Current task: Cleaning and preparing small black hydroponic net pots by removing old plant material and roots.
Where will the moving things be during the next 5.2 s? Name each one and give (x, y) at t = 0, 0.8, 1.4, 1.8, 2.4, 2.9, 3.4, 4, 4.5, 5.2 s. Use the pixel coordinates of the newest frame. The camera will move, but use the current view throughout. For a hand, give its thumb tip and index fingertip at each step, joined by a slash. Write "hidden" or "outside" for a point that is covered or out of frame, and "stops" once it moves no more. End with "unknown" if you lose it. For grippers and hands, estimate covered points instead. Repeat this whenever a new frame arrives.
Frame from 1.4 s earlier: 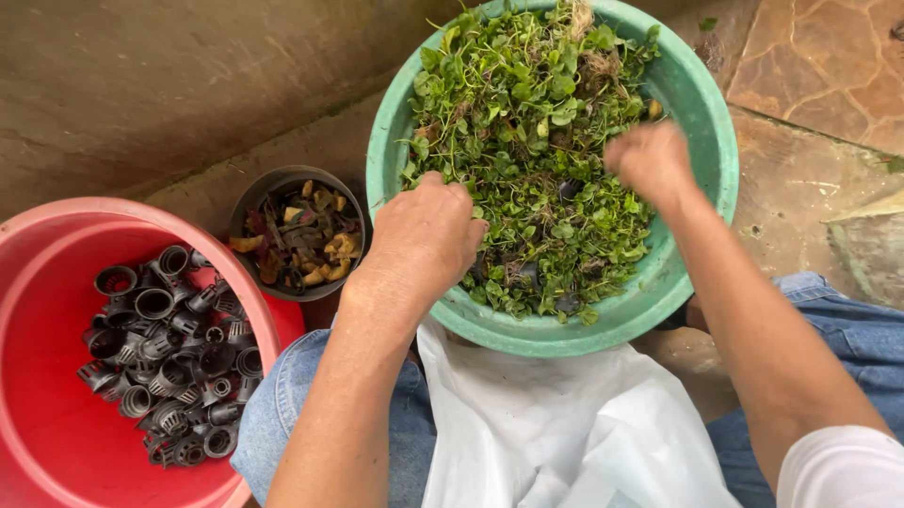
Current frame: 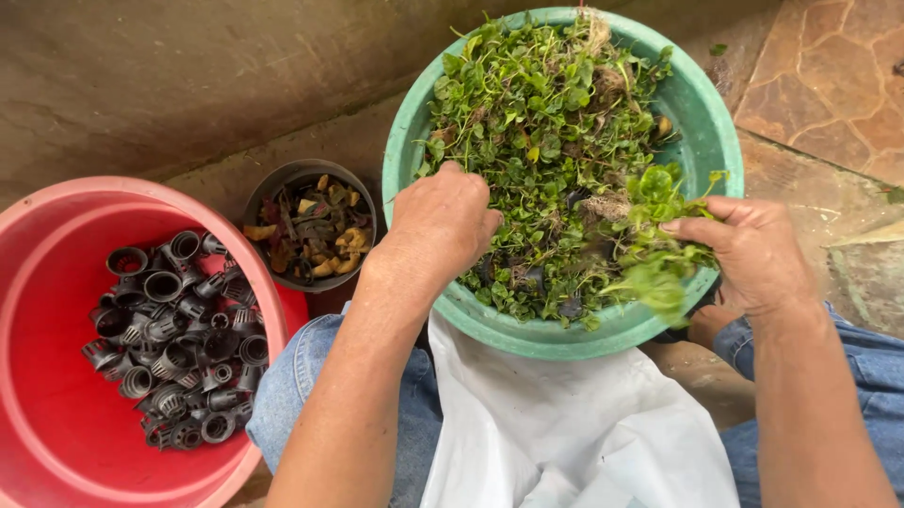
black plastic net pot: hidden hidden (586, 251) (565, 228) (593, 260) (597, 255) (580, 298) (543, 241) (581, 211) (555, 195)
leafy green plant clump with roots: (650, 240) (547, 269) (640, 222) (573, 263) (612, 197) (606, 211) (614, 210) (623, 262) hidden hidden
brown root-covered wick strip: hidden hidden hidden hidden hidden hidden hidden (572, 278) (640, 240) (673, 190)
left hand: (493, 222)/(470, 210) (481, 219)/(453, 206) (605, 287)/(584, 254) (574, 234)/(543, 254) (591, 280)/(584, 270) (637, 285)/(600, 246) (613, 289)/(575, 289) (552, 200)/(546, 220) (574, 163)/(593, 168) (539, 160)/(573, 132)
right hand: (672, 227)/(664, 215) (572, 279)/(549, 249) (636, 217)/(647, 208) (600, 242)/(608, 221) (620, 220)/(606, 214) (628, 203)/(629, 183) (619, 174)/(615, 178) (586, 238)/(601, 219) (617, 250)/(624, 219) (707, 207)/(694, 190)

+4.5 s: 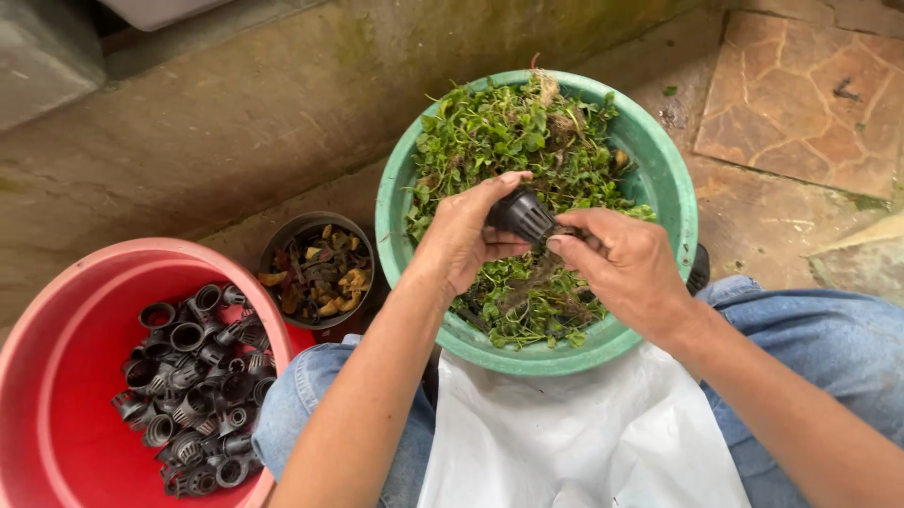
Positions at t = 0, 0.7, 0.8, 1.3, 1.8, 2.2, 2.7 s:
black plastic net pot: (523, 216) (489, 202) (508, 230) (534, 250) (529, 241) (533, 256) (464, 246)
brown root-covered wick strip: (573, 234) (592, 191) (588, 191) (572, 204) (563, 197) (564, 218) (505, 211)
left hand: (508, 177)/(529, 181) (470, 176)/(498, 153) (503, 166)/(524, 184) (562, 207)/(567, 206) (549, 190)/(560, 198) (558, 204)/(563, 216) (472, 192)/(490, 201)
right hand: (557, 245)/(560, 219) (620, 201)/(609, 189) (617, 199)/(605, 187) (587, 218)/(592, 193) (600, 212)/(598, 190) (595, 231)/(589, 214) (608, 239)/(598, 234)

